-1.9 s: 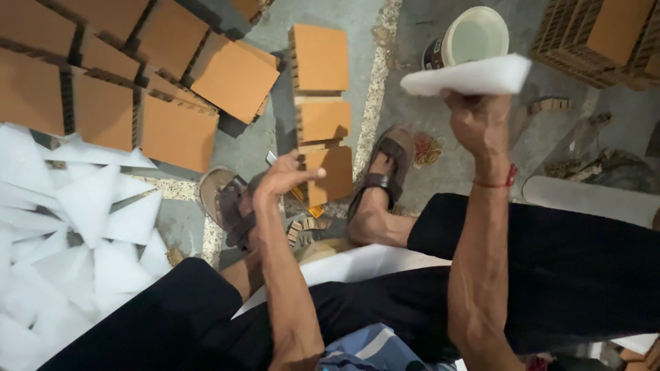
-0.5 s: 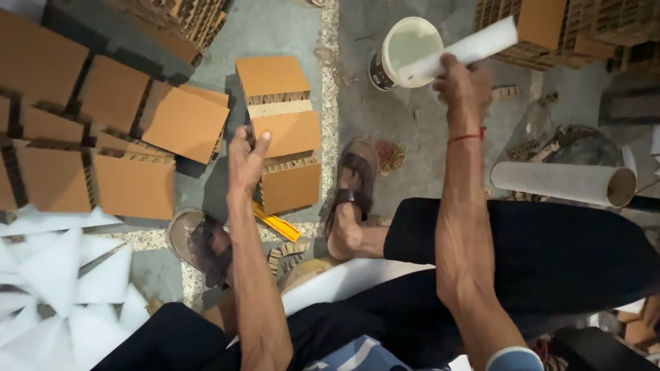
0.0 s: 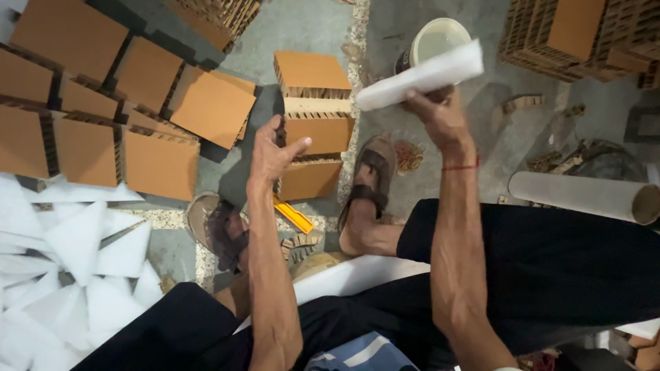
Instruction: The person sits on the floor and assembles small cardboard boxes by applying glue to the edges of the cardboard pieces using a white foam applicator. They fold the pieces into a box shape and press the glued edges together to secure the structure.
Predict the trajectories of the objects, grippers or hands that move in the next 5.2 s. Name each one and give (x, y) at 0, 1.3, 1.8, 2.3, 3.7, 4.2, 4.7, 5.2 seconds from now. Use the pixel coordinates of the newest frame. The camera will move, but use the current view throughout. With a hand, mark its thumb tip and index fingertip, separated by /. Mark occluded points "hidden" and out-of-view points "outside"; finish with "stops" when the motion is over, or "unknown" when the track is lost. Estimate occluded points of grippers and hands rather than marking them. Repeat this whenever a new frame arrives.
white foam applicator: (423, 77) (334, 114) (388, 105) (395, 98) (403, 96) (403, 102) (352, 108) (335, 103)
left hand: (309, 141)/(303, 124) (315, 153)/(315, 133) (311, 151)/(309, 128) (312, 155)/(309, 123) (307, 154)/(303, 122) (304, 151)/(301, 123) (312, 151)/(308, 120) (315, 151)/(313, 123)
right hand: (409, 95)/(413, 78) (337, 120)/(323, 105) (384, 111)/(382, 98) (379, 111)/(383, 92) (381, 103)/(382, 89) (386, 105)/(385, 93) (342, 121)/(332, 102) (331, 111)/(317, 94)

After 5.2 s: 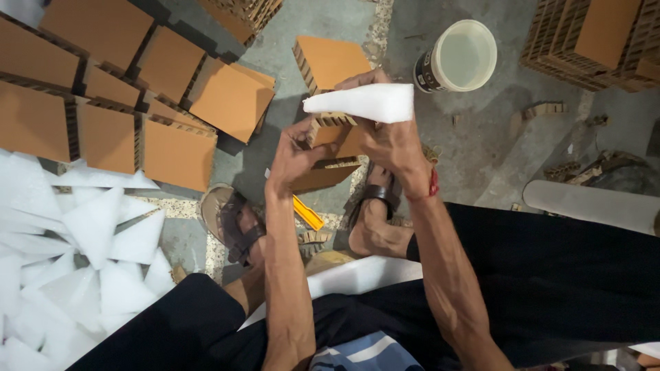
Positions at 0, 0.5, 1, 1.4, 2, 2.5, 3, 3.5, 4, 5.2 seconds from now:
three-panel honeycomb cardboard strip: (334, 132) (341, 134) (356, 148) (346, 123) (342, 110) (341, 111) (360, 115) (353, 108) stops
white foam applicator: (363, 102) (421, 86) (538, 77) (536, 80) (509, 63) (548, 55) (514, 69) (425, 107) (416, 113) (397, 57)
left hand: (335, 149)/(335, 120) (334, 147)/(331, 114) (334, 154)/(348, 120) (336, 120)/(334, 82) (346, 139)/(320, 107) (334, 170)/(293, 131) (335, 169)/(316, 128) (323, 162)/(311, 113) (325, 159)/(312, 113) (326, 157)/(312, 113)
right hand: (358, 110)/(346, 92) (413, 97)/(407, 90) (504, 80)/(519, 68) (507, 82)/(522, 73) (486, 72)/(502, 65) (524, 60)/(534, 56) (496, 80)/(503, 78) (407, 113)/(413, 104) (400, 116)/(399, 108) (383, 65)/(393, 58)

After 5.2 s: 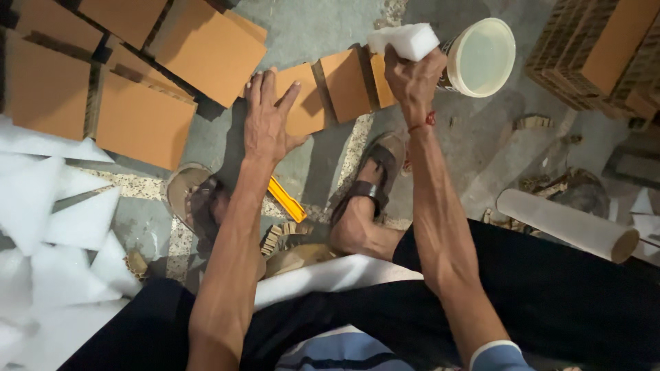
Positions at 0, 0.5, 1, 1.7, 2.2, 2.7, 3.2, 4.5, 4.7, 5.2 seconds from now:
three-panel honeycomb cardboard strip: (344, 85) (346, 85) (347, 83) (343, 82) (346, 71) (338, 80) (342, 70) (339, 85) (343, 83) (343, 78)
white foam applicator: (404, 40) (414, 81) (399, 95) (337, 131) (325, 99) (314, 47) (334, 92) (367, 116) (440, 103) (492, 117)
left hand: (305, 137)/(297, 84) (306, 137)/(296, 80) (297, 122)/(284, 76) (291, 123)/(282, 72) (288, 111)/(281, 69) (297, 128)/(277, 66) (292, 123)/(279, 68) (300, 132)/(278, 70) (302, 133)/(280, 72) (302, 128)/(282, 67)
right hand: (388, 46)/(400, 40) (406, 94)/(411, 78) (378, 110)/(388, 99) (320, 131)/(329, 124) (308, 92)/(317, 87) (301, 53)/(313, 51) (324, 109)/(341, 101) (347, 126)/(357, 114) (411, 105)/(422, 100) (607, 174)/(626, 162)

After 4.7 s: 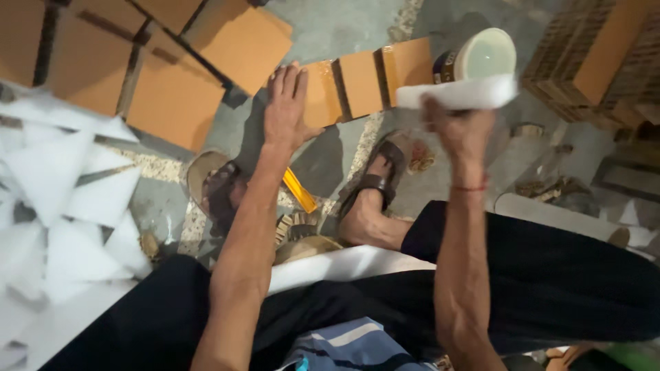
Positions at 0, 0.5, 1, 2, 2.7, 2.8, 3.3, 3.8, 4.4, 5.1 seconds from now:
three-panel honeycomb cardboard strip: (361, 83) (361, 79) (365, 82) (350, 79) (351, 80) (351, 79) (353, 76) (355, 84) (352, 105) (355, 99)
white foam applicator: (458, 95) (498, 112) (530, 126) (463, 125) stops
left hand: (320, 131)/(303, 72) (320, 125)/(306, 66) (323, 129)/(312, 69) (309, 129)/(296, 67) (305, 128)/(295, 67) (305, 127)/(296, 66) (315, 127)/(297, 66) (315, 115)/(267, 86) (322, 106)/(309, 93) (332, 94)/(316, 76)
right hand: (430, 98)/(439, 95) (614, 152)/(630, 141) (525, 149)/(523, 141) (405, 88)/(415, 51) (401, 70)/(409, 38) (396, 67)/(403, 40) (375, 57)/(390, 32) (385, 69)/(398, 44) (362, 102)/(390, 79) (365, 96)/(396, 78)

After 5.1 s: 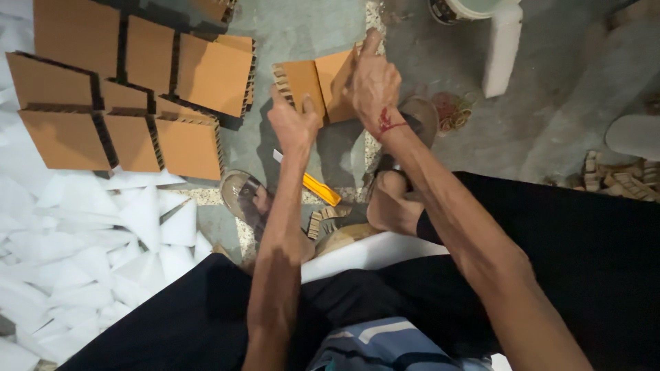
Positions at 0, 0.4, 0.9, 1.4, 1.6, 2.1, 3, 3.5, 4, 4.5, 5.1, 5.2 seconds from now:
three-panel honeycomb cardboard strip: (334, 88) (337, 85) (340, 91) (317, 101) (321, 97) (313, 89) (306, 91) (298, 52) (313, 72) stops
left hand: (306, 94)/(285, 85) (323, 96)/(299, 84) (323, 95)/(300, 82) (299, 88)/(273, 65) (316, 97)/(274, 63) (342, 115)/(260, 60) (347, 114)/(265, 59) (337, 109)/(255, 62) (340, 128)/(278, 91) (329, 124)/(269, 94) (294, 95)/(287, 97) (293, 96)/(284, 100)
right hand: (351, 77)/(373, 45) (354, 80)/(377, 44) (356, 72)/(379, 50) (339, 88)/(364, 54) (337, 90)/(363, 53) (361, 77)/(375, 66) (438, 82)/(442, 78) (396, 8)/(395, 8) (316, 67)/(317, 64) (295, 85)/(282, 70) (293, 84)/(281, 69) (293, 85)/(277, 66)

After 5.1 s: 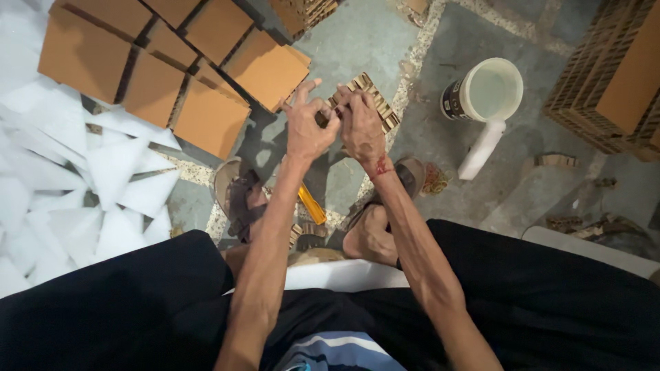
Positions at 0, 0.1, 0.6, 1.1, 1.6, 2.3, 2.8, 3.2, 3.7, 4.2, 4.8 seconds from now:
three-panel honeycomb cardboard strip: (371, 105) (371, 105) (371, 105) (371, 105) (367, 102) (373, 106) (371, 107) (370, 105) (378, 110) (384, 117) (377, 114)
thin rubber band: hidden hidden hidden (335, 127) (347, 121) hidden hidden hidden hidden hidden (333, 142)
left hand: (336, 118)/(328, 117) (334, 119)/(325, 118) (320, 105)/(309, 98) (291, 122)/(294, 90) (323, 131)/(315, 108) (368, 113)/(332, 54) (368, 156)/(353, 106) (363, 151)/(354, 130) (370, 155)/(353, 143) (374, 166)/(351, 161) (337, 174)/(341, 156)
right hand: (344, 108)/(342, 93) (345, 109)/(342, 90) (362, 96)/(359, 90) (379, 118)/(375, 59) (374, 124)/(374, 82) (372, 120)/(374, 88) (371, 123)/(372, 82) (375, 128)/(374, 87) (385, 152)/(389, 112) (378, 151)/(391, 116) (369, 150)/(383, 125)

